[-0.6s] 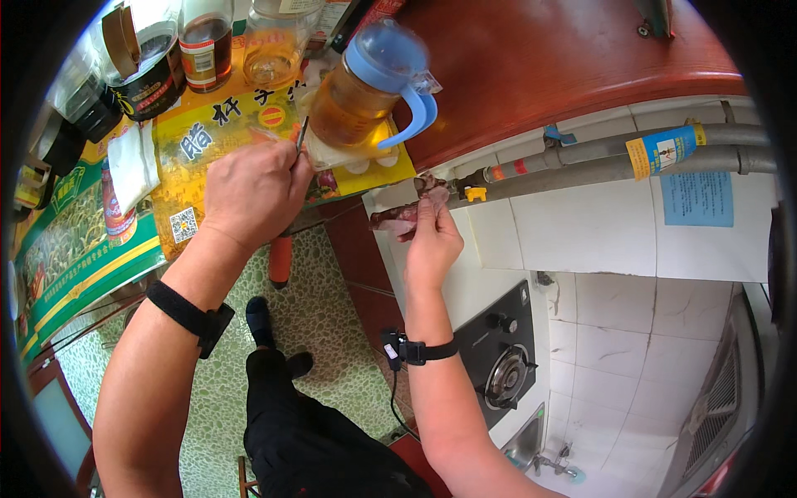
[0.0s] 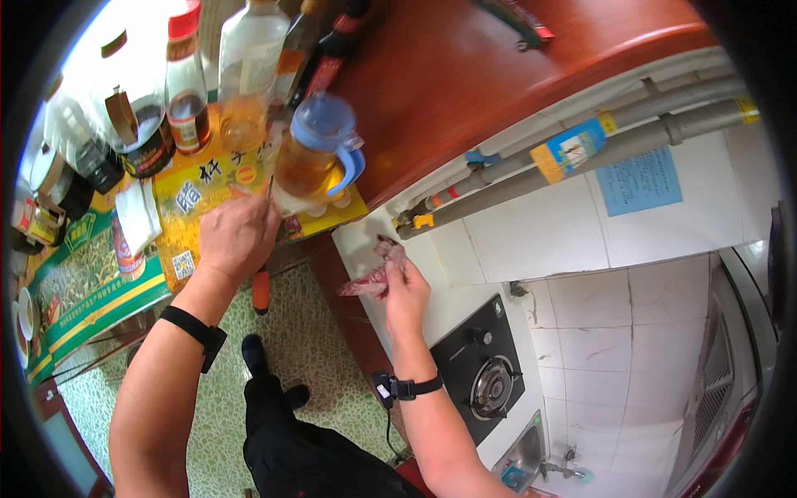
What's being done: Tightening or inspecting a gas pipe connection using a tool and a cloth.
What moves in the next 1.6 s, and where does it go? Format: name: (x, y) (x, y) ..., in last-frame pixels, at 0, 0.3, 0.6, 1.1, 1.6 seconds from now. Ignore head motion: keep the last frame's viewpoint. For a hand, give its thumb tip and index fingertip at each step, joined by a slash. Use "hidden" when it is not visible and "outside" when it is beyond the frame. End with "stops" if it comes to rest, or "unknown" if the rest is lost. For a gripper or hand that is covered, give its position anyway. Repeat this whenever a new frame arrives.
pinkish crumpled cloth: (377, 273) (434, 228) (320, 287) (380, 379) (370, 400)
right hand: (394, 260)/(387, 253) (450, 219)/(440, 212) (349, 277)/(352, 279) (385, 376)/(378, 375) (373, 395)/(370, 399)

